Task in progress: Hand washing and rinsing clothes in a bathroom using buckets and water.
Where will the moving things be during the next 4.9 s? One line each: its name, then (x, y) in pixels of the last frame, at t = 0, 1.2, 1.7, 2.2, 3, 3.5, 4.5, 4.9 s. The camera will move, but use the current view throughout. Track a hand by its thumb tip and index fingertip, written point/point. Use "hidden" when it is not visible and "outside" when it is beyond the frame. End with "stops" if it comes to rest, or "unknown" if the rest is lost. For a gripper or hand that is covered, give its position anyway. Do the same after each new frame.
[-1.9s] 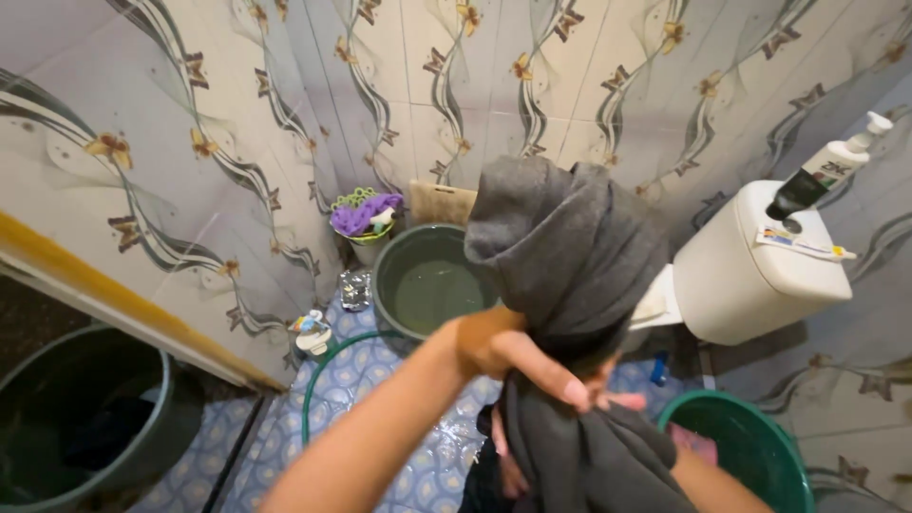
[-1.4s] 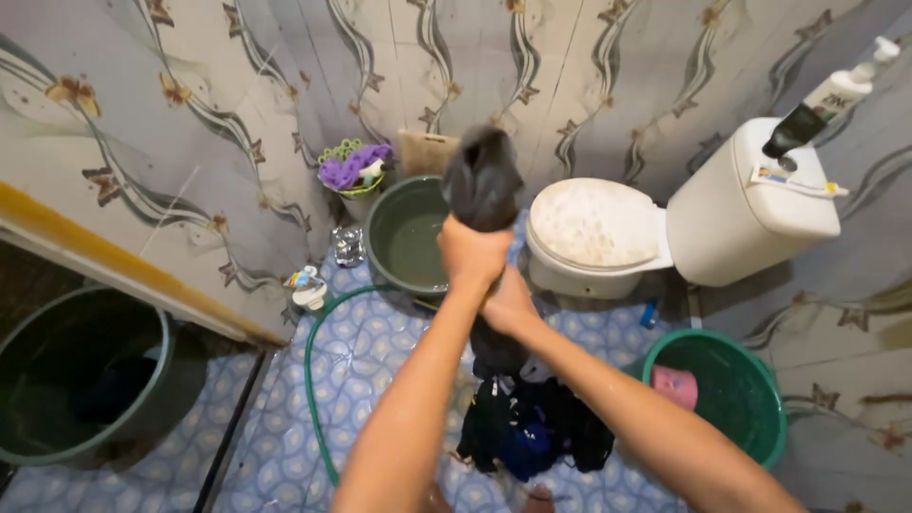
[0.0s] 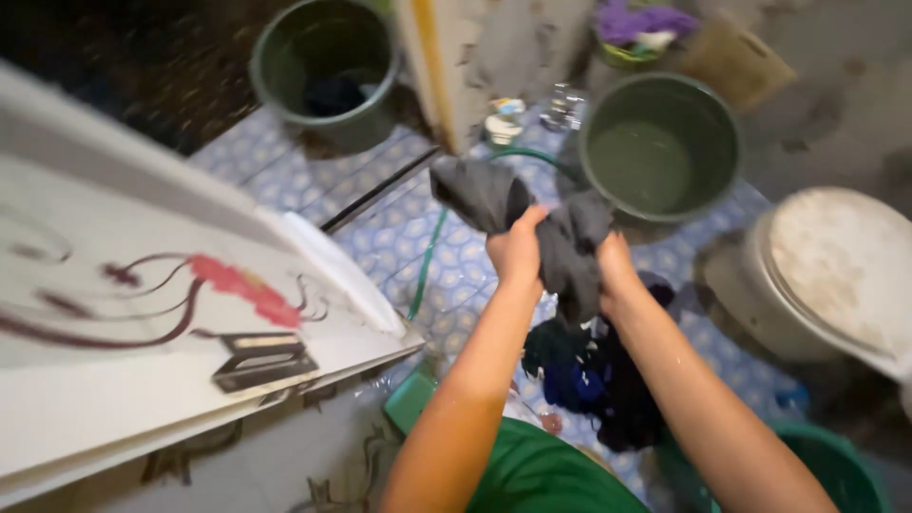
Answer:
grey garment: (539, 228) (401, 106) stops
black T-shirt with orange and purple print: (613, 368) (613, 368) (613, 368) (643, 380) (735, 403) (869, 373) outside (895, 297)
left hand: (539, 204)/(529, 203) (553, 264)/(547, 262) (633, 364)/(625, 363) (623, 401)/(625, 389) (720, 405)/(719, 396) (877, 351)/(900, 315) (901, 213)/(903, 192) outside
right hand: (589, 214)/(569, 219) (694, 420)/(690, 418) (647, 456)/(648, 455) (649, 410)/(660, 387) (731, 437)/(739, 428) outside outside outside

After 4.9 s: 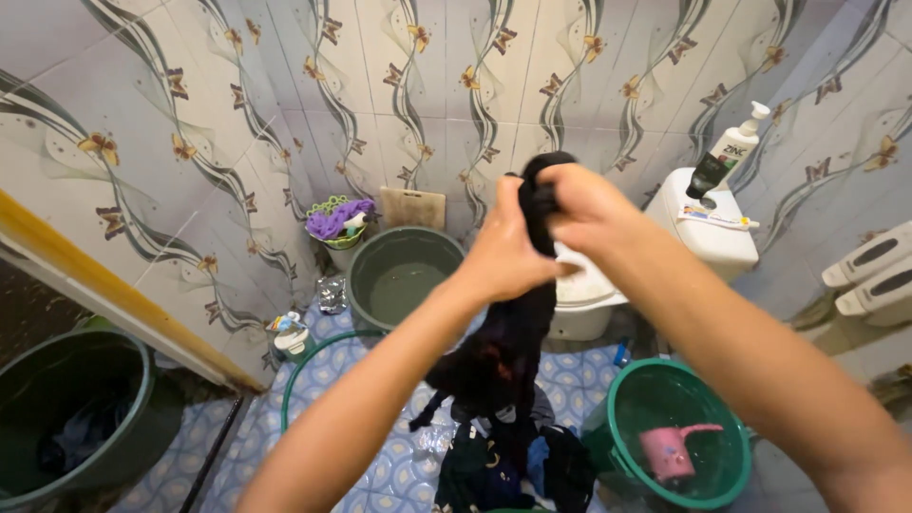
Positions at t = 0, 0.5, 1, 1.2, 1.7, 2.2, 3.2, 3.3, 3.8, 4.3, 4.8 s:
black T-shirt with orange and purple print: (516, 306) (507, 249) (486, 298) (499, 316) (508, 354) (546, 357) (551, 373) (534, 356) (530, 356) (600, 300) (485, 277)
left hand: (570, 262)/(525, 185) (480, 179)/(454, 134) (520, 299)/(493, 263) (506, 288)/(497, 275) (533, 339)/(548, 322) (557, 324)/(555, 318) (548, 354)/(551, 344) (530, 363)/(538, 344) (541, 339)/(537, 332) (607, 311)/(618, 299) (498, 242)/(492, 250)
right hand: (540, 179)/(530, 178) (518, 271)/(515, 261) (472, 235)/(480, 235) (559, 318)/(538, 250) (565, 419)/(548, 381) (545, 285)/(543, 277) (611, 414)/(583, 422) (585, 407)/(583, 384) (557, 318)/(550, 291) (592, 330)/(548, 274) (467, 340)/(475, 309)

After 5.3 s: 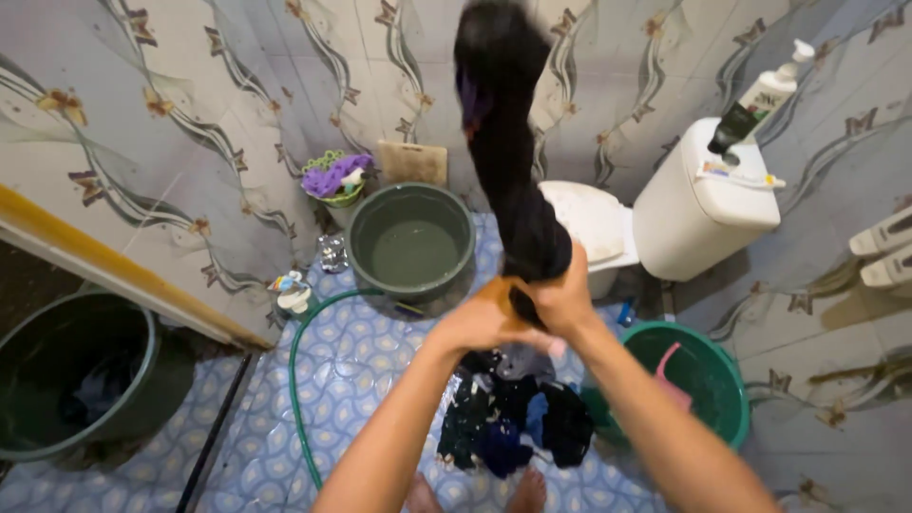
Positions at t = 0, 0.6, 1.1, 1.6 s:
black T-shirt with orange and purple print: (524, 214) (487, 248) (518, 294) (539, 295)
left hand: (549, 354)/(548, 311) (545, 236)/(532, 226) (465, 305)/(488, 321) (533, 297)/(515, 286)
right hand: (515, 282)/(519, 250) (520, 305)/(520, 294) (556, 225)/(537, 227) (562, 274)/(547, 242)

